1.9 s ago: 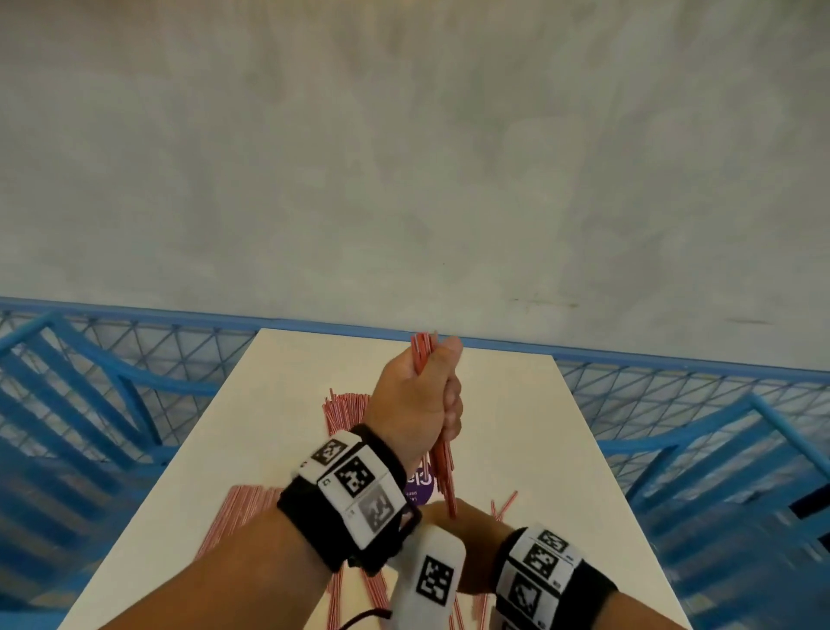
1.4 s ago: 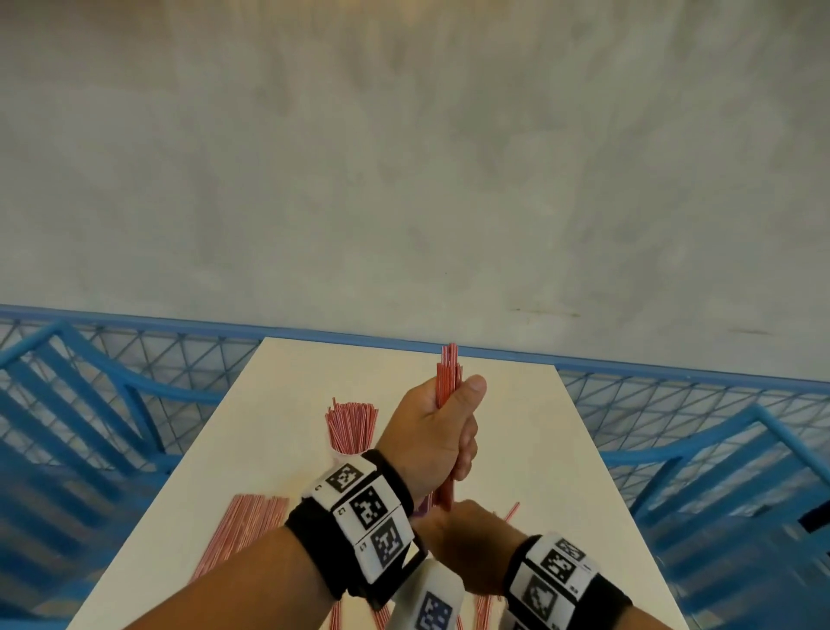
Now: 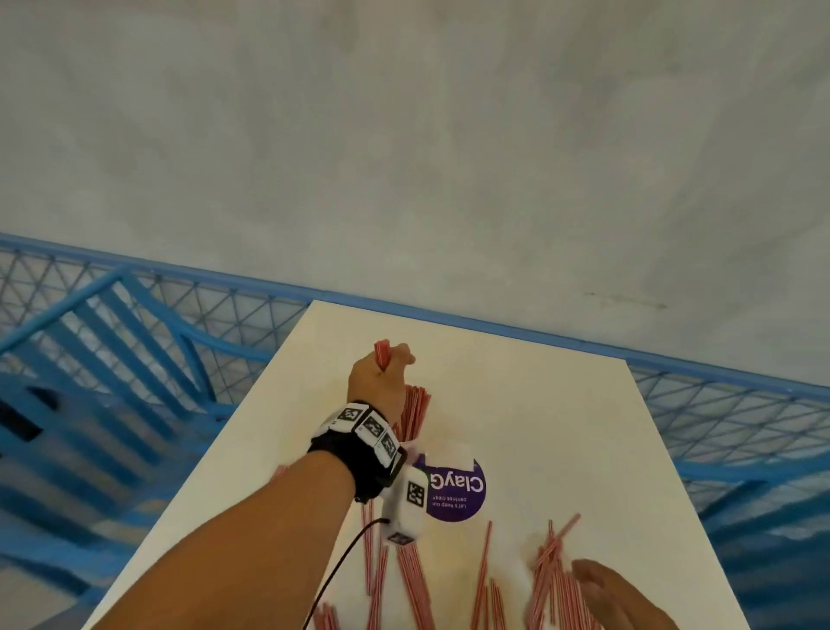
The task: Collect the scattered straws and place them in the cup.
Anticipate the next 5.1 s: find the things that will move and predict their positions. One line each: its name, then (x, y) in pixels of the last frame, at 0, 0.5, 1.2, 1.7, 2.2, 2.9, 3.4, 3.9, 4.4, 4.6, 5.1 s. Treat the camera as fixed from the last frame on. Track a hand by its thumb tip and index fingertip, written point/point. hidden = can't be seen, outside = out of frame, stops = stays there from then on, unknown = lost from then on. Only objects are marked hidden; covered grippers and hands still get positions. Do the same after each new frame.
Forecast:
bunch of red straws: (384, 370) (398, 392) hidden hidden hidden hidden hidden hidden hidden hidden hidden
bunch of red straws: (571, 603) (571, 603) (571, 603) (571, 603) (579, 603) (568, 590) (586, 567) (502, 482) (494, 471) (481, 469) (474, 464)
left hand: (401, 342)/(415, 362) (414, 380)/(401, 387) (462, 479)/(445, 476) (448, 591)/(410, 572) (434, 588)/(425, 593) (432, 577)/(423, 570) (442, 557)/(433, 543) (558, 513)/(525, 545) (530, 488)/(508, 515) (513, 491)/(505, 515) (511, 472)/(493, 509)

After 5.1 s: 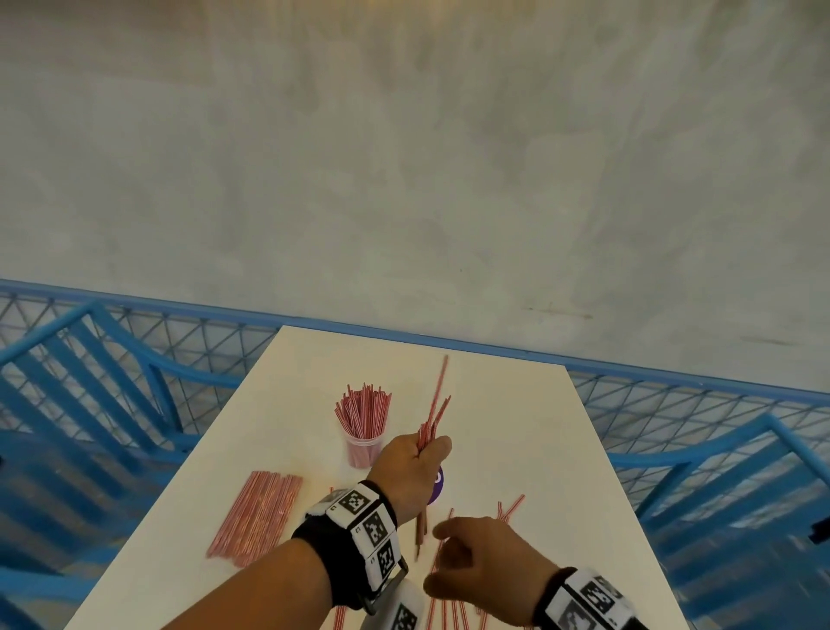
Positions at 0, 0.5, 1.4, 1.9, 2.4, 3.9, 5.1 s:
bunch of red straws: (427, 448) (454, 448) (453, 461) (443, 421) (467, 416) (362, 385) hidden
left hand: (448, 437)/(435, 467) (467, 453)/(448, 488) (468, 466)/(458, 473) (475, 373)/(459, 419) (503, 399)/(483, 433) (377, 363)/(356, 364) (483, 577)/(436, 547)
right hand: (417, 573)/(424, 538) (496, 354)/(478, 350) (443, 405)/(444, 378) (439, 550)/(439, 550) (443, 525)/(440, 522) (485, 497)/(481, 494) outside

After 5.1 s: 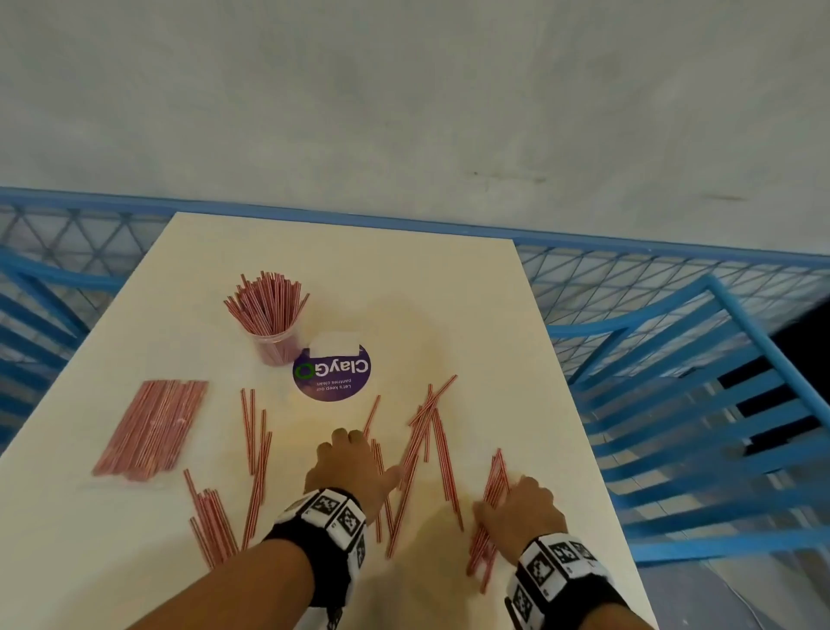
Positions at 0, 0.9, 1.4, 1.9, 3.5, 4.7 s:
bunch of red straws: (377, 474) (385, 441) (390, 437) (367, 401) (395, 383) (384, 249)
left hand: (401, 459)/(356, 436) (379, 451)/(368, 437) (378, 444)/(373, 436) (362, 427)/(347, 411) (396, 402)/(385, 408) (422, 267)/(390, 319)
right hand: (474, 499)/(516, 493) (460, 464)/(467, 464) (462, 459)/(460, 462) (472, 433)/(471, 454) (397, 323)/(373, 329) (392, 413)/(384, 427)

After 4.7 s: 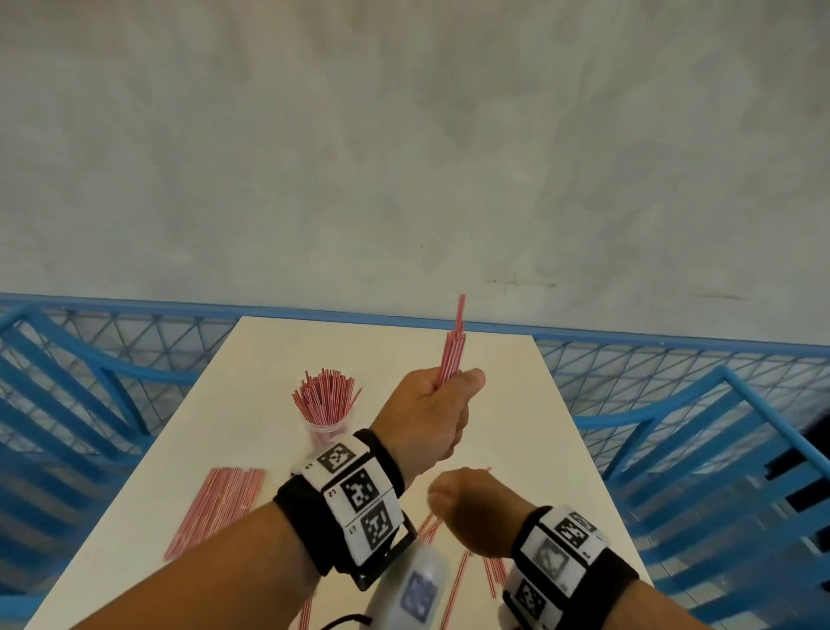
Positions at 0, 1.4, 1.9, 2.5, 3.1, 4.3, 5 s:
bunch of red straws: (451, 360) (312, 348) hidden hidden hidden hidden hidden
bunch of red straws: (473, 565) (473, 565) (473, 565) (471, 522) (476, 514) (403, 488) (443, 578)
left hand: (478, 372)/(458, 411) (324, 333)/(325, 354) (392, 382)/(386, 370) (486, 537)/(444, 503) (458, 524)/(452, 523) (397, 503)/(392, 501) (453, 602)/(423, 588)
right hand: (446, 496)/(438, 511) (455, 515)/(455, 507) (487, 526)/(500, 522) (520, 559)/(508, 546) (498, 521)/(488, 508) (464, 538)/(455, 531) (480, 538)/(469, 540)

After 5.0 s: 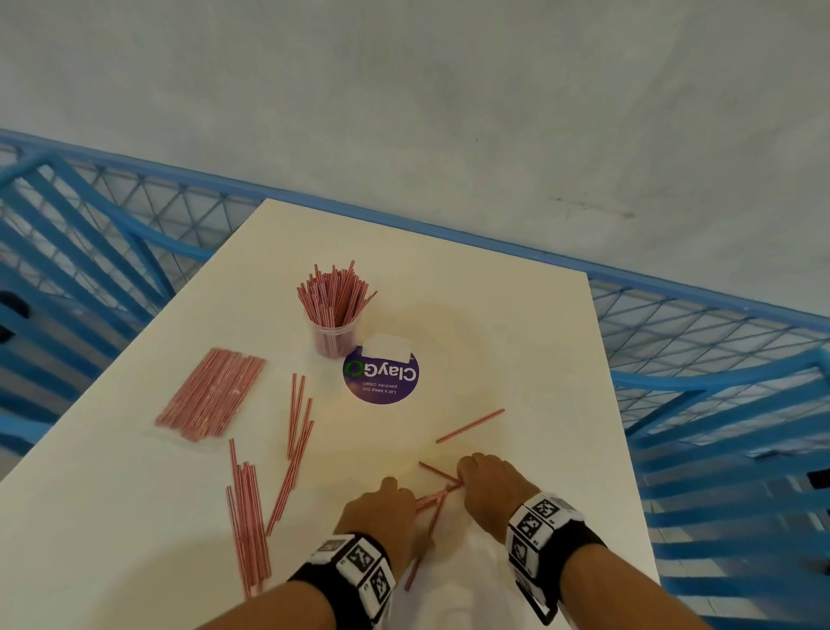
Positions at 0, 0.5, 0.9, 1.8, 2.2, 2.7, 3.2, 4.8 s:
bunch of red straws: (428, 500) (432, 516) (433, 531) (362, 400) (344, 384) (341, 391) (359, 375) (350, 285)
left hand: (430, 530)/(402, 508) (414, 512)/(406, 508) (413, 535)/(405, 529) (369, 414)/(380, 422) (381, 400)/(380, 420) (356, 412)/(326, 434) (345, 395)/(346, 412) (410, 252)/(356, 297)
right hand: (474, 474)/(463, 472) (482, 428)/(473, 422) (469, 436)/(468, 437) (426, 409)/(404, 431) (369, 346)/(349, 340) (391, 335)/(349, 350) (396, 325)/(359, 338) unknown

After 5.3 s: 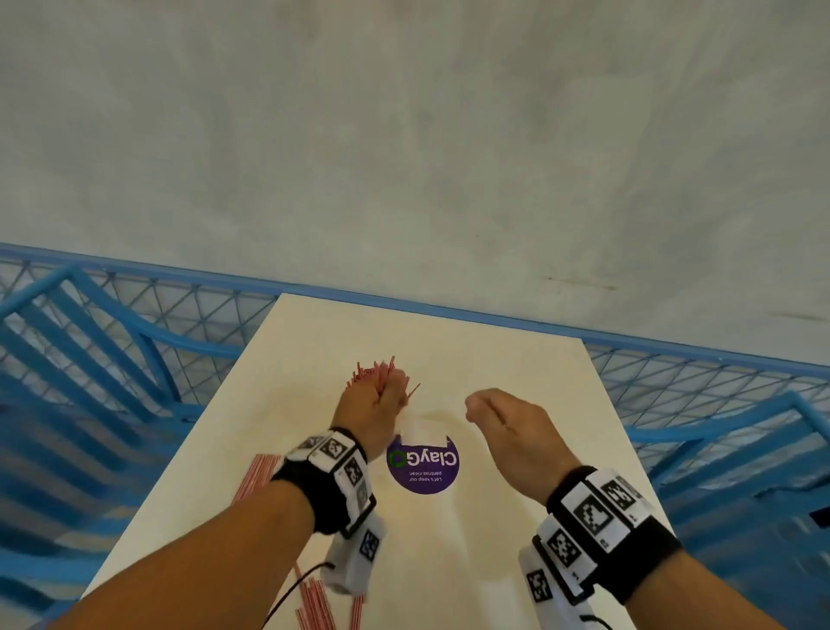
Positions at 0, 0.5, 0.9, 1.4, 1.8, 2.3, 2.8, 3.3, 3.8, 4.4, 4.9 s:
bunch of red straws: (381, 381) (370, 357) hidden hidden hidden hidden hidden hidden hidden hidden hidden
bunch of red straws: (314, 604) (314, 604) (314, 604) outside outside (337, 565) (338, 554) (335, 544) (318, 585) (327, 558) (304, 515)
small bunch of red straws: (357, 612) (357, 612) (357, 612) (360, 552) (393, 543) (389, 516) (378, 526) (382, 516) (383, 521) (407, 508) (401, 505)
left hand: (401, 368)/(404, 408) (381, 336)/(384, 355) (380, 354)/(358, 329) (322, 581)/(286, 595) (338, 610)/(315, 604) (321, 586)/(311, 576) (322, 568)/(315, 560) (318, 564)/(317, 557) (322, 554)/(322, 565) (337, 583)/(322, 577) (305, 535)/(301, 532)
right hand: (471, 395)/(463, 411) (469, 459)/(461, 471) (437, 481)/(442, 488) (342, 542)/(376, 540) (392, 554)/(400, 547) (399, 542)/(410, 532) (398, 545)/(402, 540) (400, 537)/(400, 531) (402, 530)/(403, 525) (427, 527)/(424, 523) (397, 541)/(408, 541)

